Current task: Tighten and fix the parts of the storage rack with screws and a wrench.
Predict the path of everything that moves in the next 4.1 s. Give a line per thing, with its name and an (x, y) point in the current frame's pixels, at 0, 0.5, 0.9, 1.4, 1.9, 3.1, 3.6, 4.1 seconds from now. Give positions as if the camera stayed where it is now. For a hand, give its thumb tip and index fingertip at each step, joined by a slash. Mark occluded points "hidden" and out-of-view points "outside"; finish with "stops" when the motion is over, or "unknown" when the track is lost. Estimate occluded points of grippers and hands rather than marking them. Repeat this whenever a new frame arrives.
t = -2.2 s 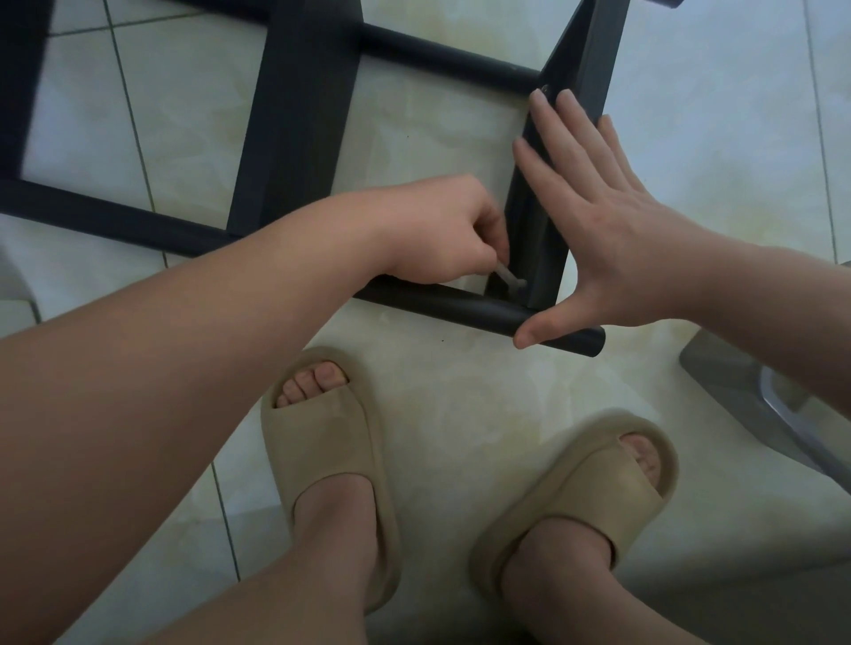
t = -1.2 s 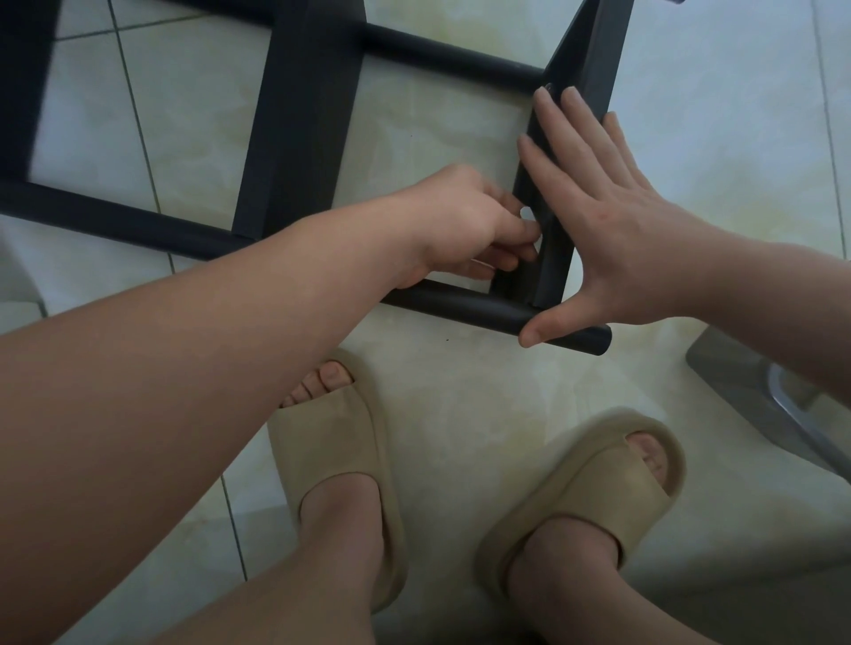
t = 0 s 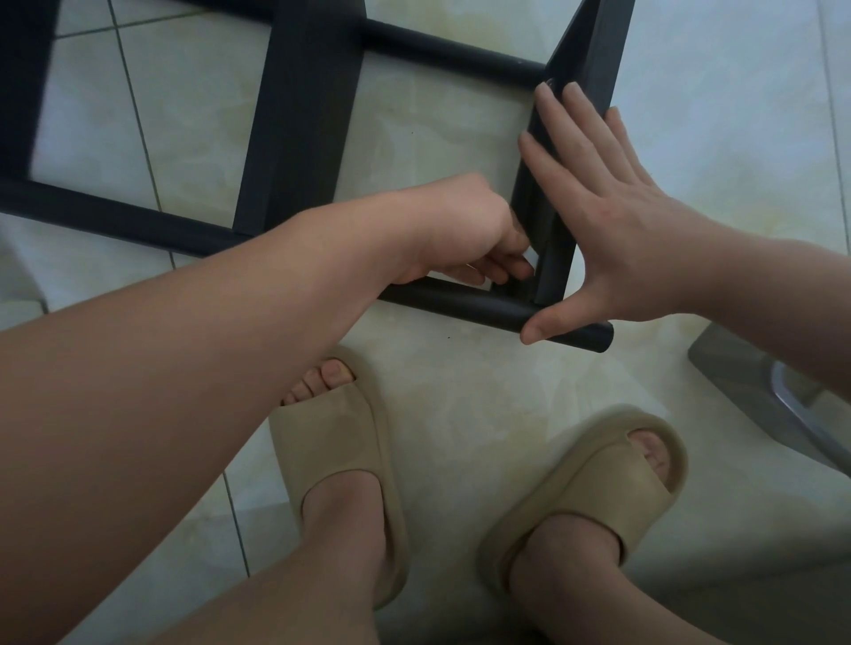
small silver wrench: (528, 253) (519, 265) (518, 274) (515, 278) (527, 262) (532, 234) (530, 246) (523, 252)
left hand: (517, 242)/(525, 250) (502, 258)/(513, 268) (497, 275)/(505, 286) (500, 279)/(503, 281) (522, 249)/(532, 251) (530, 221)/(532, 231) (523, 230)/(529, 242) (510, 238)/(521, 248)

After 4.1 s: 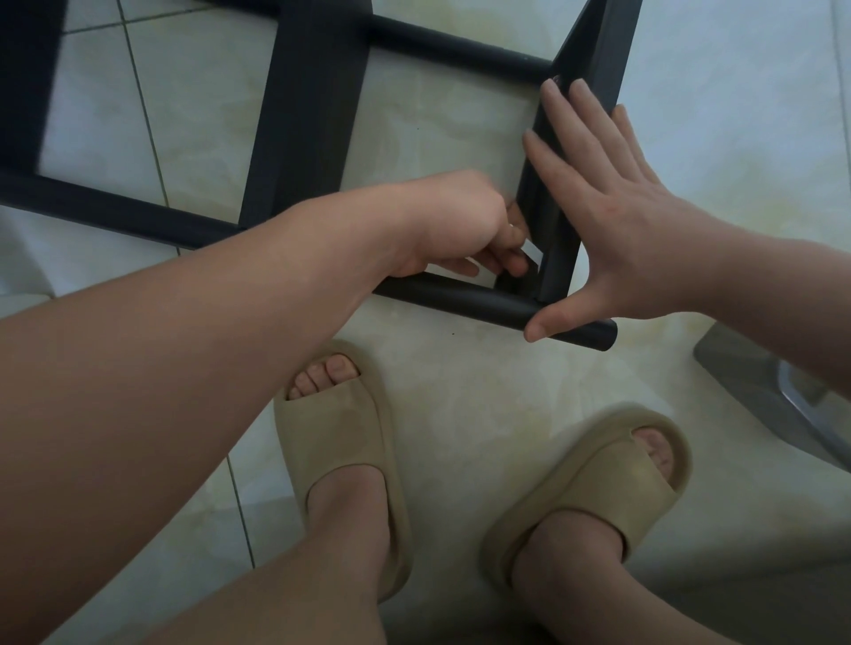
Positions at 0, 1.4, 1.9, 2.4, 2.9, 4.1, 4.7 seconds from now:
black metal storage rack: (311, 117) (311, 97) (306, 140) (339, 107) hidden outside outside
small silver wrench: (529, 249) (497, 273) outside outside outside outside outside
left hand: (516, 235)/(527, 244) (472, 271)/(473, 281) outside outside outside outside outside
right hand: (512, 325)/(530, 131) (523, 323)/(519, 138) outside (579, 12)/outside (695, 252)/(793, 143) outside outside

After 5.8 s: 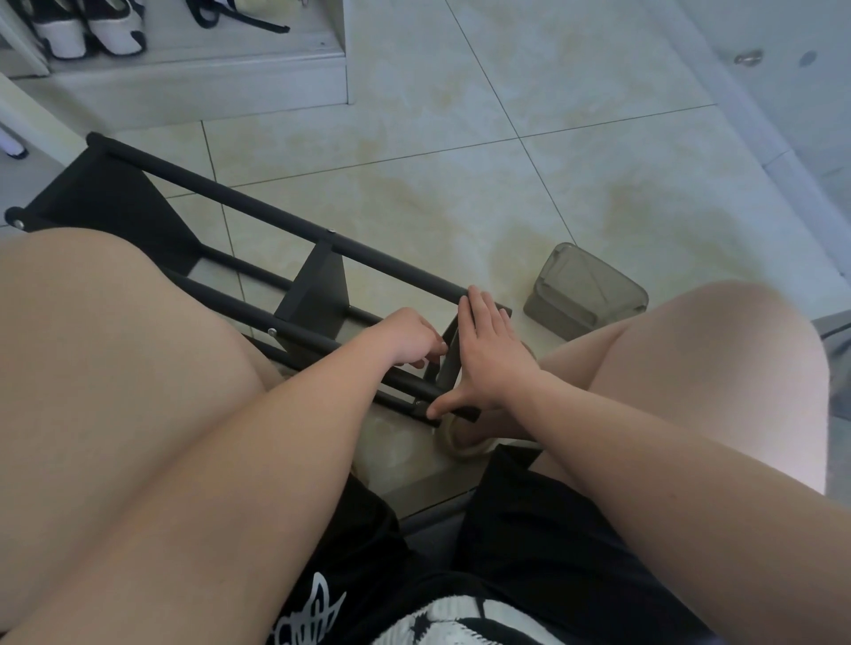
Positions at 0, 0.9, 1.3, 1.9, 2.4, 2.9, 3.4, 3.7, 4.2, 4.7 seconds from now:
small silver wrench: (441, 354) (440, 352) (439, 356) (438, 357) (435, 360) (432, 366) (431, 369) (436, 353) (436, 341) (438, 332)
left hand: (440, 347)/(441, 353) (435, 338)/(439, 347) (434, 343)/(439, 359) (429, 345)/(437, 364) (424, 347)/(429, 364) (418, 360)/(418, 373) (418, 364)/(424, 368) (422, 344)/(432, 351) (430, 327)/(440, 334) (437, 325)/(439, 324)

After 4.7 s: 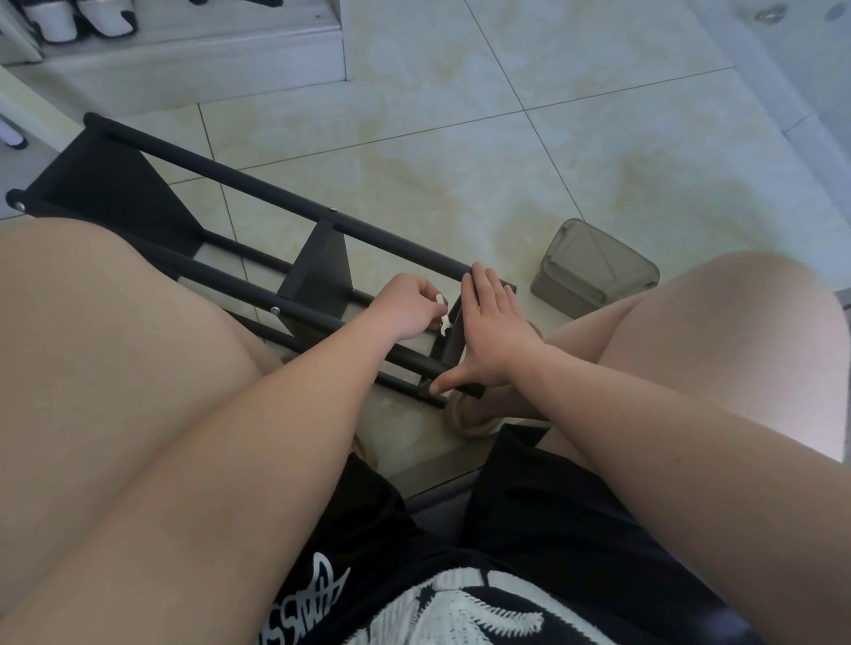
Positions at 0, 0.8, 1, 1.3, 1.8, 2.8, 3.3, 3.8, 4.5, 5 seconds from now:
small silver wrench: (443, 313) (448, 320) (446, 323) (444, 323) (444, 330) (436, 341) (434, 348) (429, 339) (445, 323) (447, 321)
left hand: (442, 305)/(443, 304) (445, 309)/(450, 310) (442, 311)/(447, 313) (441, 311)/(446, 312) (442, 320)/(447, 326) (422, 335)/(426, 349) (421, 342)/(424, 351) (415, 335)/(427, 337) (444, 313)/(445, 312) (442, 308)/(445, 311)

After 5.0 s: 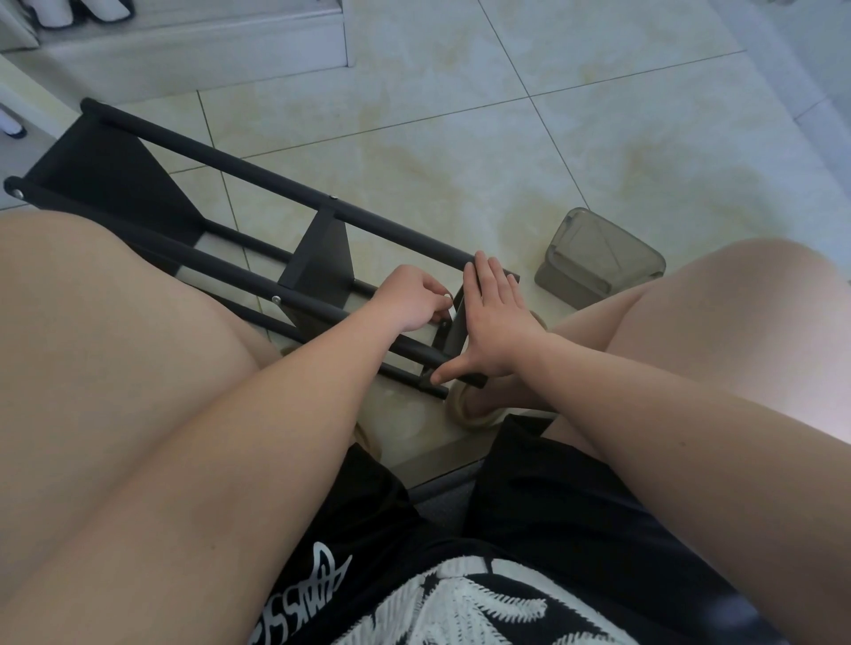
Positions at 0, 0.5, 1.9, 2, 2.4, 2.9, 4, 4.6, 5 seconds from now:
black metal storage rack: (320, 263) (321, 262) (320, 262) (320, 262) (320, 263) (320, 263) (351, 215) (431, 217) (437, 239)
small silver wrench: (451, 311) (448, 319) (442, 329) (441, 331) (439, 336) (437, 339) (365, 200) (367, 223) (376, 262)
left hand: (446, 298)/(449, 301) (444, 308)/(448, 312) (427, 320)/(432, 338) (427, 323)/(431, 338) (424, 331)/(427, 345) (416, 333)/(418, 341) (344, 199)/(352, 209) (340, 226)/(348, 229) (351, 271)/(358, 279)
right hand: (425, 377)/(472, 259) (423, 378)/(471, 259) (423, 378)/(472, 260) (424, 379)/(471, 259) (424, 378)/(472, 258) (425, 378)/(471, 260) (451, 264)/(437, 250) (446, 250)/(453, 235) (457, 286)/(466, 278)

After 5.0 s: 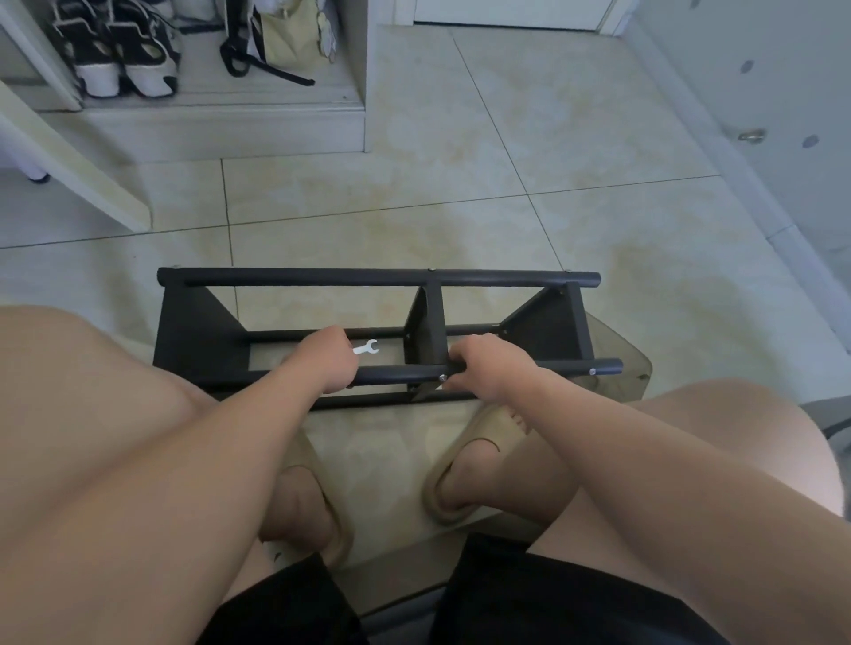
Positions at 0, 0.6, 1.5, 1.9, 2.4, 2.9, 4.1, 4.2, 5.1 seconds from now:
black metal storage rack: (427, 332) (419, 318) stops
small silver wrench: (364, 348) (385, 340) (419, 327) (419, 320) (420, 323) (421, 325) (416, 336) (415, 337) (404, 347)
left hand: (338, 356)/(344, 364) (358, 341)/(367, 353) (417, 319)/(420, 322) (416, 312)/(417, 311) (417, 309)/(417, 311) (417, 313)/(419, 316) (403, 333)/(411, 340) stops
right hand: (442, 383)/(452, 374) (430, 369)/(423, 263) (430, 371)/(421, 268) (428, 369)/(420, 268) stops

